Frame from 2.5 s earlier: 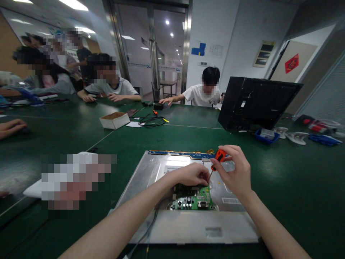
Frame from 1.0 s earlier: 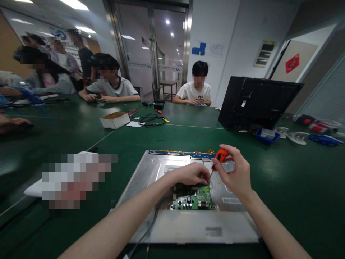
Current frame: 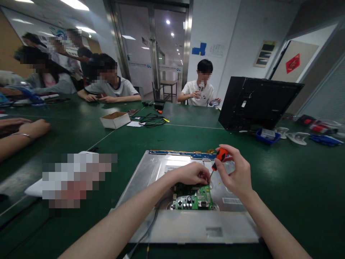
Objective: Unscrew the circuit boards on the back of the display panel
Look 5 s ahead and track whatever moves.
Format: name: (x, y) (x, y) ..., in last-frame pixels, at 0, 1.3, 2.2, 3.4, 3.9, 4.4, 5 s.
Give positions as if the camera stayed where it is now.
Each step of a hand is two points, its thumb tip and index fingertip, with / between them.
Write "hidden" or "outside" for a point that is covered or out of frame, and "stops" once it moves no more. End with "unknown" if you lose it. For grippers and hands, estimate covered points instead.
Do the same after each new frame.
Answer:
orange and black screwdriver: (217, 163) (221, 162) (225, 158) (243, 173) (232, 178) (232, 178) (230, 183)
left hand: (207, 185)/(208, 187) (207, 187)/(208, 185) (177, 168)/(178, 172) (211, 207)/(211, 211) stops
right hand: (216, 158)/(218, 146) (221, 156)/(225, 144) (226, 153)/(230, 142) (245, 166)/(249, 152) (234, 167)/(236, 154) (234, 167)/(237, 156) (232, 175)/(235, 162)

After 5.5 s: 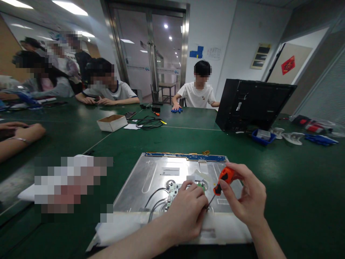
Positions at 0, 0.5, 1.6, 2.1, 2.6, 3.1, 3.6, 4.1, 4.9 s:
left hand: (205, 212)/(205, 213) (205, 211)/(206, 212) (204, 211)/(207, 211) (205, 212)/(208, 211) (206, 210)/(210, 208) stops
right hand: (221, 181)/(224, 167) (219, 185)/(221, 171) (213, 188)/(223, 177) (216, 187)/(218, 174) (216, 189)/(217, 175) (222, 191)/(219, 175) (221, 191)/(218, 175) (218, 187)/(215, 172) (218, 186)/(216, 171)

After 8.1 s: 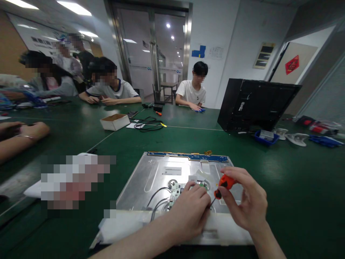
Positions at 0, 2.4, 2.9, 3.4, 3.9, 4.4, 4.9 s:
orange and black screwdriver: (220, 190) hidden hidden (266, 212) (226, 189) (224, 190) (219, 190)

